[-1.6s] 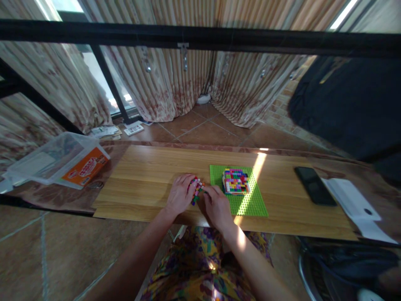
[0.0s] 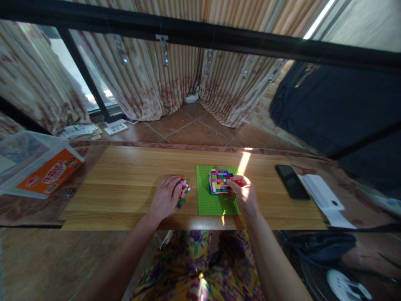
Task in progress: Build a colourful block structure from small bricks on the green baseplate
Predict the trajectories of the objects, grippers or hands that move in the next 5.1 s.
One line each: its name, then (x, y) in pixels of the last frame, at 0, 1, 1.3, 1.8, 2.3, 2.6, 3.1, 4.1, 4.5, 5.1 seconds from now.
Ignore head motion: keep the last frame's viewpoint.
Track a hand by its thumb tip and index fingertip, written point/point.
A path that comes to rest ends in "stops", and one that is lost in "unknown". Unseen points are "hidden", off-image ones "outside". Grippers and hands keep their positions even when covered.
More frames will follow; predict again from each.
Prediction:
small white brick: hidden hidden (188, 188) (198, 191) (231, 181) (228, 181) (227, 181) hidden hidden hidden
small orange brick: hidden hidden hidden (190, 185) (190, 185) (190, 185) (190, 185) (190, 185) (188, 186) (217, 187)
right hand: (228, 180)/(232, 180) (203, 191)/(198, 191) (191, 192)/(186, 192) (201, 192)/(198, 193) (234, 182)/(234, 183) (231, 181)/(230, 180) (231, 181)/(230, 181) (194, 189)/(188, 187) (190, 186)/(186, 189) (220, 191)/(217, 190)

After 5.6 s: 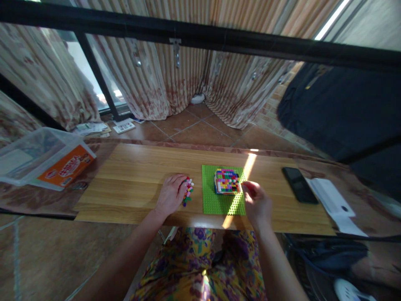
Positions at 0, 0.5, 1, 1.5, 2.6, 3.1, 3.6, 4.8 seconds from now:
small white brick: hidden hidden hidden hidden hidden (192, 180) (211, 186) (241, 183)
right hand: (242, 186)/(242, 185) (239, 182)/(237, 182) (238, 182)/(237, 181) (239, 180)/(239, 180) (198, 187)/(192, 188) (194, 183)/(191, 186) (213, 188)/(210, 186) (242, 184)/(240, 182)

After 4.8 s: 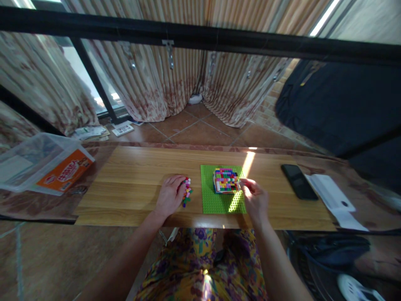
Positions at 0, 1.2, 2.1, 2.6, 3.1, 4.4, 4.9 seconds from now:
small white brick: hidden hidden hidden hidden hidden (225, 190) (219, 183)
left hand: (185, 185)/(188, 180) (185, 185)/(187, 180) (185, 186)/(188, 180) (185, 185)/(188, 180) (185, 187)/(188, 180) (190, 193)/(192, 186) (190, 194)/(192, 186)
right hand: (241, 183)/(239, 181) (239, 183)/(238, 183) (238, 182)/(238, 182) (239, 180)/(238, 180) (235, 181)/(233, 182) (226, 191)/(223, 188) (220, 182)/(218, 183)

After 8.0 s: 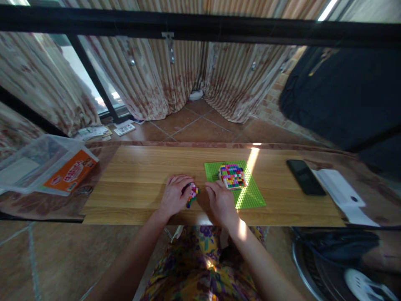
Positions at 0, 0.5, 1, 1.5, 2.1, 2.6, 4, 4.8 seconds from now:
small white brick: (206, 185) (235, 185) (224, 178) stops
right hand: (208, 187)/(203, 186) (237, 186)/(235, 183) (227, 179)/(223, 178) (227, 179)/(223, 179) (228, 179)/(225, 182) stops

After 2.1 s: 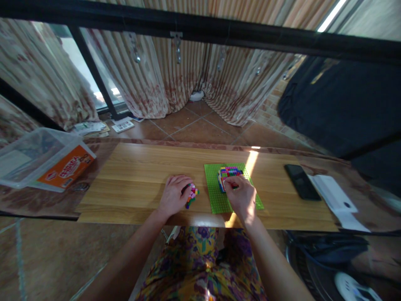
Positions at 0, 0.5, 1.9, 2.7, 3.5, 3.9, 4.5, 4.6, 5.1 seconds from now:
right hand: (228, 181)/(224, 183) (228, 181)/(224, 182) (228, 181)/(224, 182) (228, 181)/(227, 183) (227, 180)/(225, 184) (227, 179)/(225, 184) (231, 187)/(229, 185) (228, 191)/(225, 188) (198, 193)/(193, 193)

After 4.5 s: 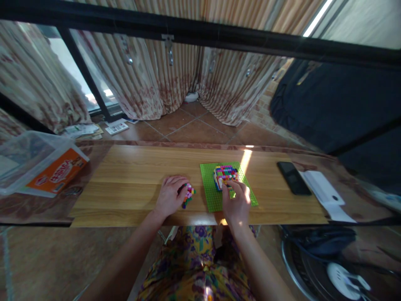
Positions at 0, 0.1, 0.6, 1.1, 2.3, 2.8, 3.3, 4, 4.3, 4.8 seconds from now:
small light pink brick: hidden hidden (192, 190) (190, 188) (230, 180) (224, 177) (224, 176) (224, 175) hidden hidden
right hand: (226, 185)/(224, 183) (224, 189)/(221, 186) (195, 193)/(190, 192) (193, 187)/(189, 187) (233, 184)/(230, 181) (228, 181)/(223, 177) (225, 180)/(223, 177) (226, 178)/(225, 173) (227, 177)/(226, 173) (190, 189)/(185, 186)

